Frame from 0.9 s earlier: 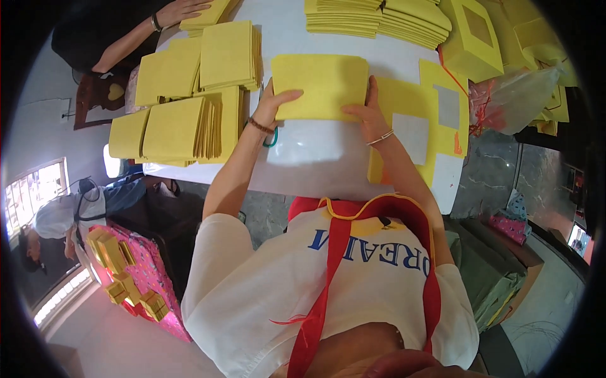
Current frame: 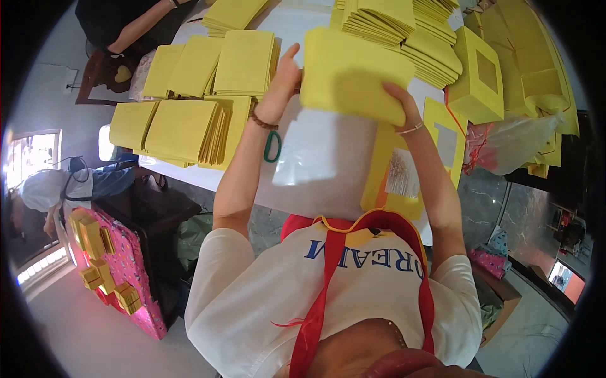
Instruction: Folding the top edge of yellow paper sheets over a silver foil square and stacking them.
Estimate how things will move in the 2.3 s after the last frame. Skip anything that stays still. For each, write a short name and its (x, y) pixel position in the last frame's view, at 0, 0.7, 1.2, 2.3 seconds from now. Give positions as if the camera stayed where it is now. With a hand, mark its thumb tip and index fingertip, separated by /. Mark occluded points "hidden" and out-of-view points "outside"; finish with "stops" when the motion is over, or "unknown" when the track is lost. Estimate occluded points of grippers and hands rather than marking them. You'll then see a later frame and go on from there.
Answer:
stack of folded yellow paper sheets: (355, 76) (414, 130) (417, 137) (400, 132)
left hand: (313, 67)/(298, 50) (393, 126)/(392, 97) (405, 127)/(399, 104) (392, 129)/(366, 111)
right hand: (381, 86)/(371, 72) (429, 144)/(411, 128) (430, 150)/(415, 136) (417, 143)/(403, 133)

